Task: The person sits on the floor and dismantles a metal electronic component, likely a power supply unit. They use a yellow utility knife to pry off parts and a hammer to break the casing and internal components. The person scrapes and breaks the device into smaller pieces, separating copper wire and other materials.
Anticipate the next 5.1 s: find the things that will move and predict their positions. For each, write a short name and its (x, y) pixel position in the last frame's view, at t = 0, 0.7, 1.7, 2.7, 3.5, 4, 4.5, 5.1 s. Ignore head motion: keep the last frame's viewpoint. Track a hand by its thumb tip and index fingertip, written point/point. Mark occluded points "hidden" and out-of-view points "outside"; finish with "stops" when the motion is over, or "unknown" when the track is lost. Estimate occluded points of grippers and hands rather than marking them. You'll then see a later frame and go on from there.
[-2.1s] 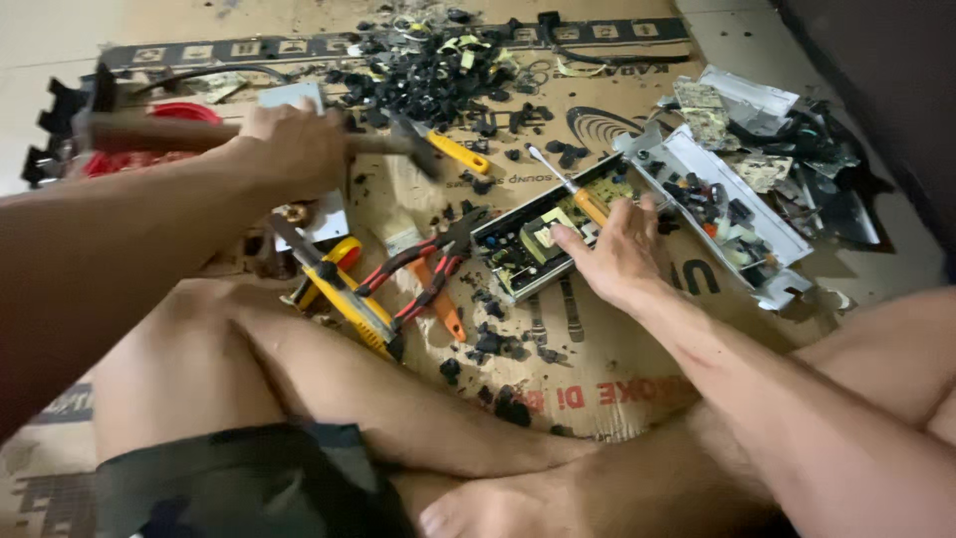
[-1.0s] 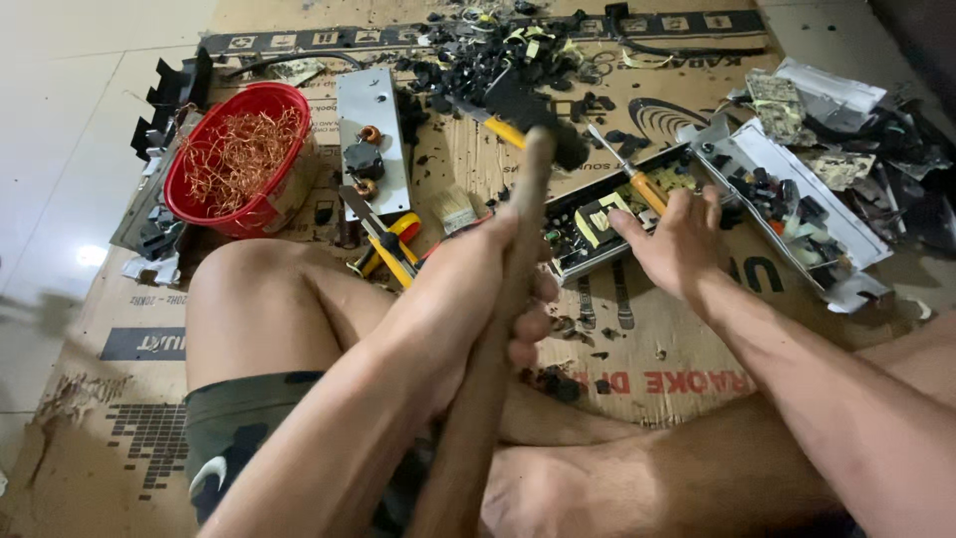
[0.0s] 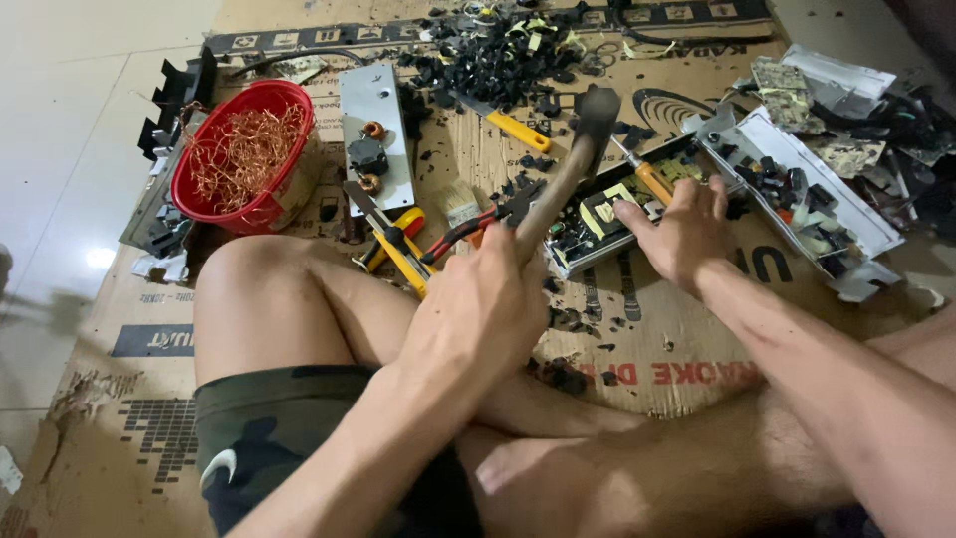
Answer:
wooden-handled hammer: (547, 206) (533, 200) (538, 200) (539, 195) (536, 229) (484, 145) (429, 192) (429, 192)
open metal power supply unit: (624, 206) (628, 205) (630, 201) (629, 197) (635, 195) (649, 216) (647, 251) (647, 251)
yellow-handled screwdriver: (639, 167) (641, 162) (641, 161) (638, 157) (641, 157) (648, 180) (684, 177) (645, 167)
red and black pliers: (478, 227) (478, 227) (478, 227) (478, 227) (478, 227) (478, 227) (525, 200) (520, 215)
left hand: (536, 268)/(514, 267) (533, 270)/(510, 264) (540, 262)/(516, 264) (550, 237)/(526, 233) (520, 291)/(504, 288) (461, 176)/(454, 176) (513, 246)/(498, 220) (495, 254)/(473, 236)
right hand: (613, 207)/(676, 194) (618, 208)/(680, 193) (617, 204)/(676, 197) (619, 206)/(675, 196) (620, 200)/(675, 197) (635, 239)/(688, 230) (671, 214)/(696, 224) (606, 239)/(656, 197)

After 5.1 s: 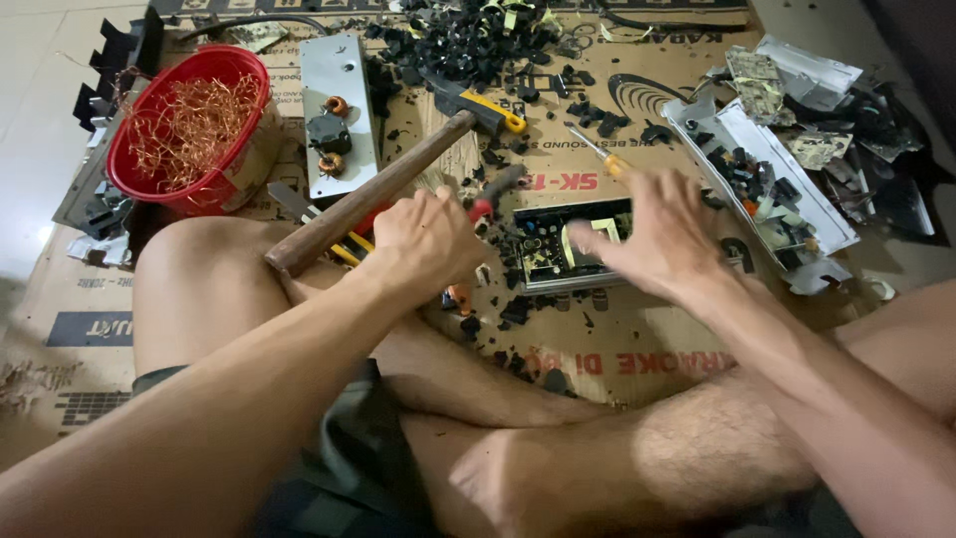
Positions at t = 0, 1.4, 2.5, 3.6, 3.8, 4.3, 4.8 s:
red and black pliers: (481, 206) (468, 249) (496, 198) (492, 242) (492, 246) (488, 192) (481, 257)
left hand: (461, 244)/(439, 224) (460, 266)/(444, 227) (493, 255)/(462, 238) (471, 262)/(451, 261) (491, 281)/(455, 238) (464, 258)/(463, 216) (480, 285)/(452, 268)
right hand: (572, 230)/(624, 188) (551, 305)/(603, 200) (549, 303)/(605, 199) (565, 295)/(604, 197) (562, 295)/(603, 197) (572, 281)/(609, 206) (608, 257)/(596, 199)

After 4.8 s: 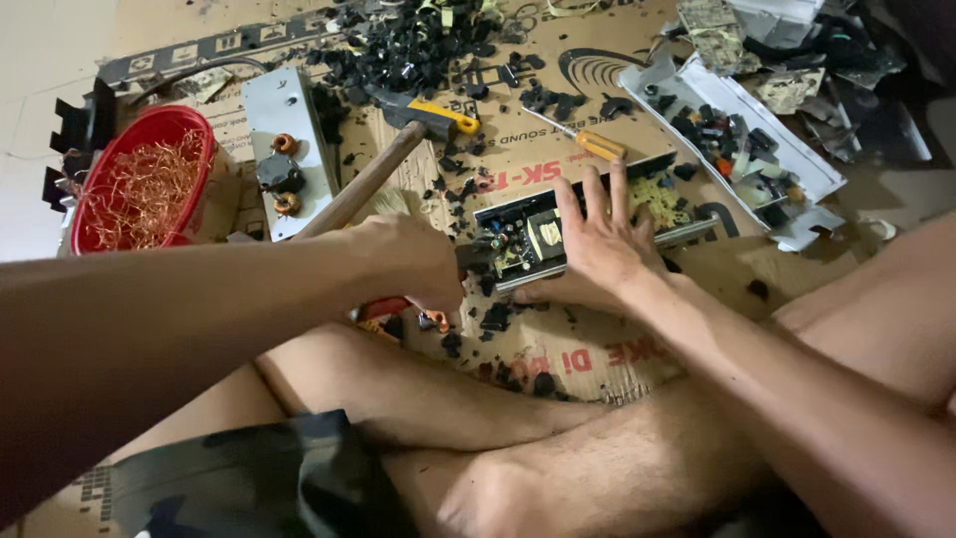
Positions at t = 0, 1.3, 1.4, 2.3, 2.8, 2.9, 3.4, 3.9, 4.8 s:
wooden-handled hammer: (347, 199) (347, 199) (347, 199) (347, 199) (347, 199) (347, 199) (347, 199) (271, 202) (275, 201)
open metal power supply unit: (586, 224) (586, 226) (590, 221) (586, 216) (588, 218) (589, 221) (590, 220) (581, 210) (650, 184)
red and black pliers: (426, 281) (397, 211) (405, 211) (433, 297) (442, 285) (424, 261) (396, 270) (333, 235) (350, 254)
orange-handled paintbrush: (429, 314) (429, 314) (429, 314) (429, 314) (429, 314) (429, 314) (429, 314) (429, 314) (400, 204)
left hand: (450, 299)/(422, 285) (446, 276)/(430, 220) (447, 272)/(430, 220) (487, 300)/(474, 284) (471, 301)/(460, 300) (456, 289)/(427, 279) (393, 286)/(384, 262) (344, 248)/(314, 212) (424, 221)/(414, 202)
right hand: (580, 245)/(558, 187) (527, 292)/(566, 193) (560, 247)/(566, 188) (571, 251)/(562, 175) (571, 272)/(558, 180) (583, 264)/(561, 179) (541, 288)/(559, 179) (553, 277)/(558, 167) (593, 248)/(686, 123)

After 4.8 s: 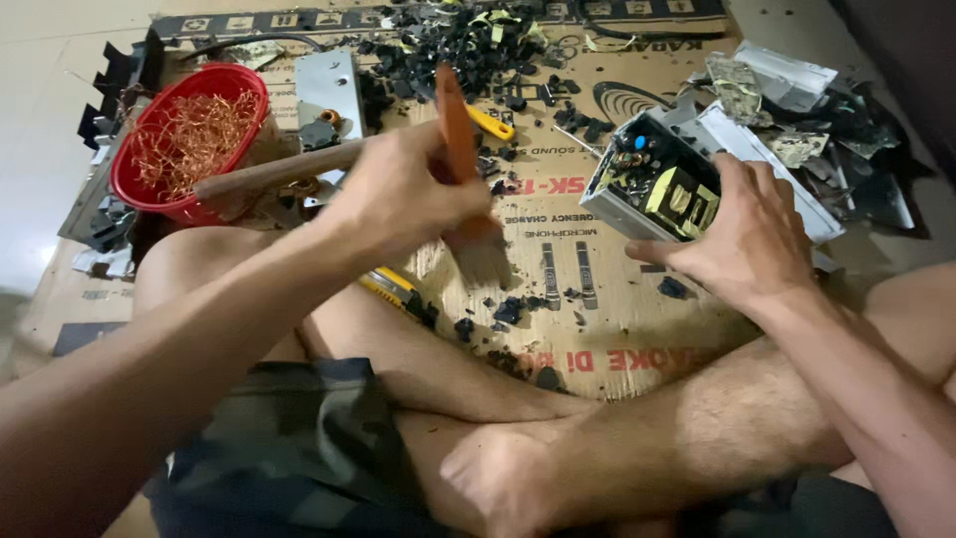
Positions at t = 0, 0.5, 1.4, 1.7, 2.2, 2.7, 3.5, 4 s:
open metal power supply unit: (680, 202) (681, 198) (712, 152) (730, 160) (778, 175) (698, 188) (608, 203) (594, 192)
orange-handled paintbrush: (465, 179) (505, 146) (547, 169) (606, 218) (631, 358) (730, 328) (459, 187) (461, 192)
left hand: (481, 199)/(472, 181) (530, 168)/(499, 146) (568, 177)/(567, 171) (601, 224)/(615, 221) (651, 381)/(658, 373) (748, 336)/(747, 331) (477, 192)/(478, 203) (481, 213)/(485, 208)
right hand: (622, 250)/(716, 155) (631, 252)/(719, 151) (647, 206)/(773, 117) (661, 202)/(805, 115) (728, 96)/(899, 49) unknown

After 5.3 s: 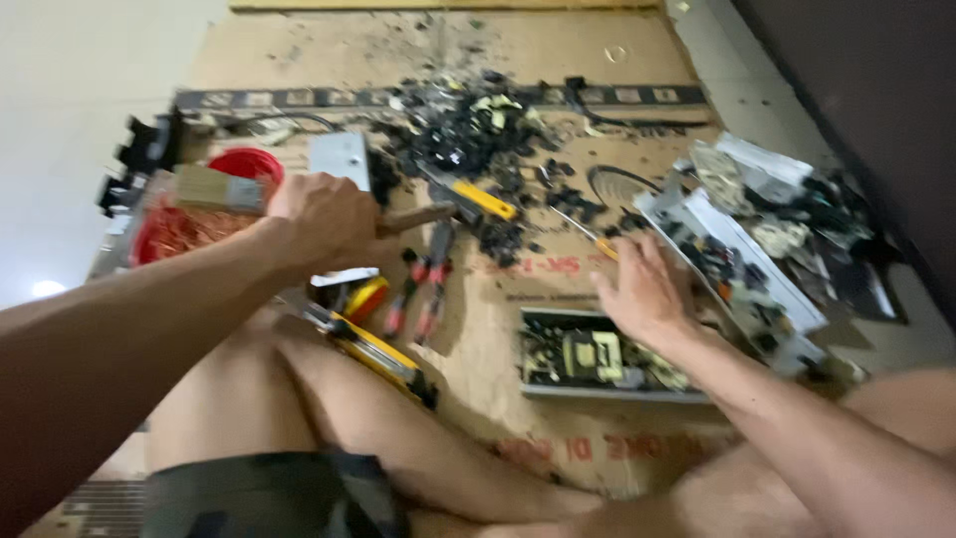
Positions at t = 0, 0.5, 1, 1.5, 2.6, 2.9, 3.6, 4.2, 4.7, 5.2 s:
wooden-handled hammer: (373, 226) (302, 263) (262, 258) (265, 268) (298, 245) stops
yellow-handled screwdriver: (595, 239) (505, 226) (436, 195) hidden (430, 215) stops
orange-handled paintbrush: (261, 197) (183, 333) (160, 352) (164, 357) (442, 231) (409, 200) (427, 207) (363, 317) (437, 257) (451, 175)
yellow-handled knife: (472, 193) (472, 193) (447, 192) (414, 248) (399, 274) stops
left hand: (385, 244)/(358, 239) (326, 288)/(293, 294) (291, 274)/(265, 288) (295, 284)/(262, 283) (460, 201)/(452, 205) (429, 157)/(422, 175) (440, 197)/(438, 216) (387, 247)/(374, 264) (460, 220)/(435, 228) (454, 120)/(445, 146)
right hand: (590, 279)/(608, 246) (507, 237)/(527, 233) (475, 251)/(489, 210) (421, 283)/(438, 289) (554, 398)/(583, 308) (502, 319)/(515, 279) (532, 319)/(533, 305) (517, 358)/(558, 304) (511, 344)/(551, 298) (562, 396)/(589, 297)

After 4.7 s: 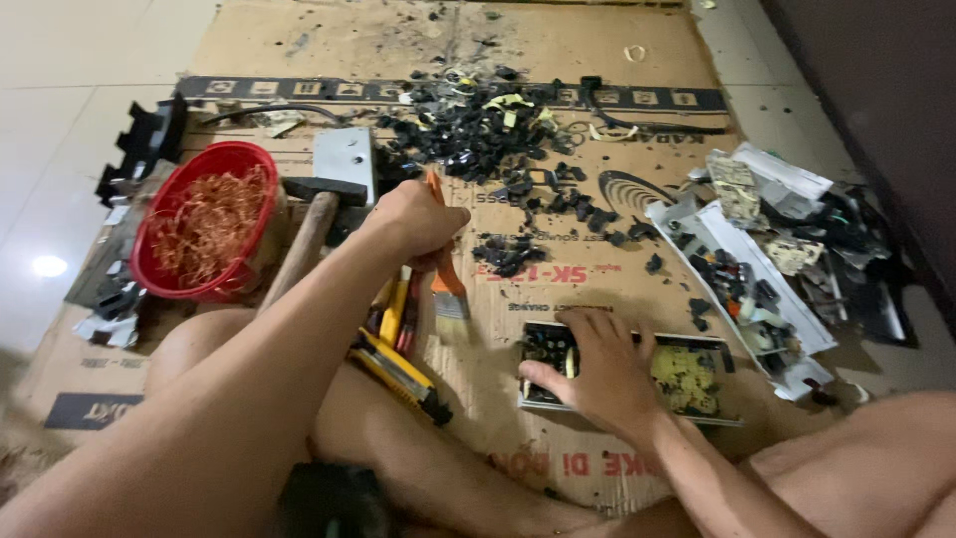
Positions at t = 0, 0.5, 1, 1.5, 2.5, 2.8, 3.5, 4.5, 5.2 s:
open metal power supply unit: (630, 374) (621, 373) (622, 372) (624, 373) (611, 414) (609, 414) (611, 416) (630, 357) (636, 372)
orange-handled paintbrush: (444, 269) (462, 186) (487, 169) (640, 262) (594, 236) (515, 181) (447, 170) (416, 217) (398, 266)
left hand: (470, 233)/(443, 237) (467, 130)/(457, 156) (480, 147)/(483, 160) (628, 253)/(627, 259) (566, 225)/(575, 229) (525, 181)/(522, 186) (455, 172)/(439, 174) (454, 308)/(449, 290) (453, 412)/(442, 410)
right hand: (517, 364)/(559, 315) (568, 419)/(599, 315) (558, 415)/(598, 318) (558, 410)/(603, 322) (548, 461)/(590, 349) (543, 470)/(590, 353) (546, 468)/(586, 356) (593, 412)/(599, 316) (560, 417)/(548, 359)

